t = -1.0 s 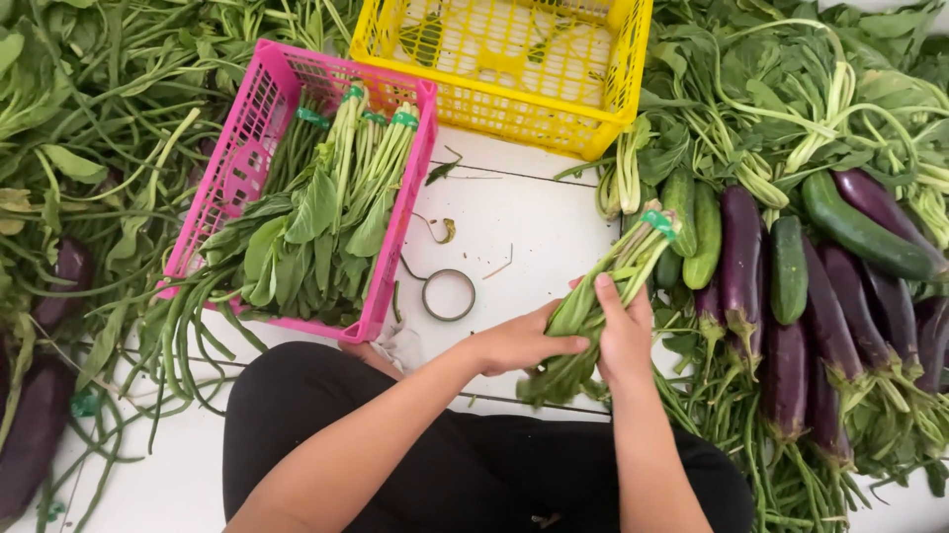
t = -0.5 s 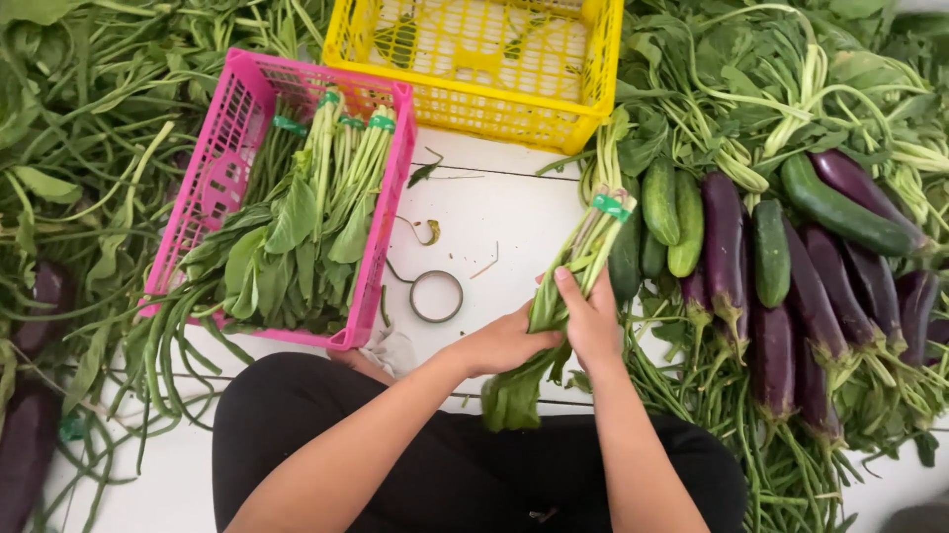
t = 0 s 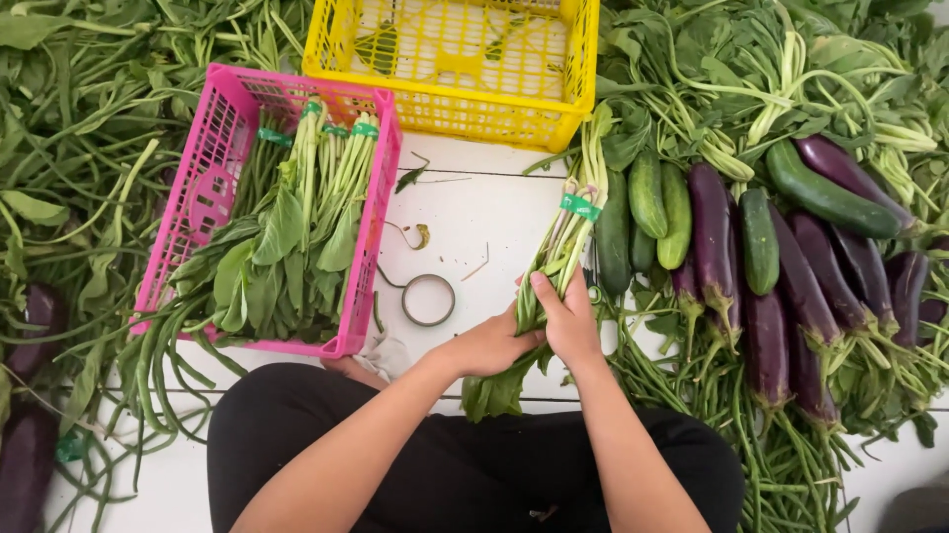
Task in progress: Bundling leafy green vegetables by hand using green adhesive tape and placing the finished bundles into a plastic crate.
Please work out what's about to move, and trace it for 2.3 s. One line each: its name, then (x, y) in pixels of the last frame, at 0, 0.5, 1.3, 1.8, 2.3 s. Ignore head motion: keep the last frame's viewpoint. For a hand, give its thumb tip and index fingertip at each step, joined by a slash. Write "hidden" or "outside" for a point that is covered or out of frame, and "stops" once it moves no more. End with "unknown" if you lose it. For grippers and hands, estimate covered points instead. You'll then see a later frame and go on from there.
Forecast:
leafy green bundle tied with green tape: (540, 292) (542, 282) (433, 247) (317, 183) (319, 188)
left hand: (543, 333)/(535, 304) (551, 346)/(547, 330) (448, 311)/(425, 302) (328, 223)/(297, 191) (301, 228)/(300, 220)
right hand: (535, 276)/(540, 258) (549, 268)/(542, 249) (435, 237)/(446, 203) (307, 156)/(341, 148) (327, 162)/(352, 140)

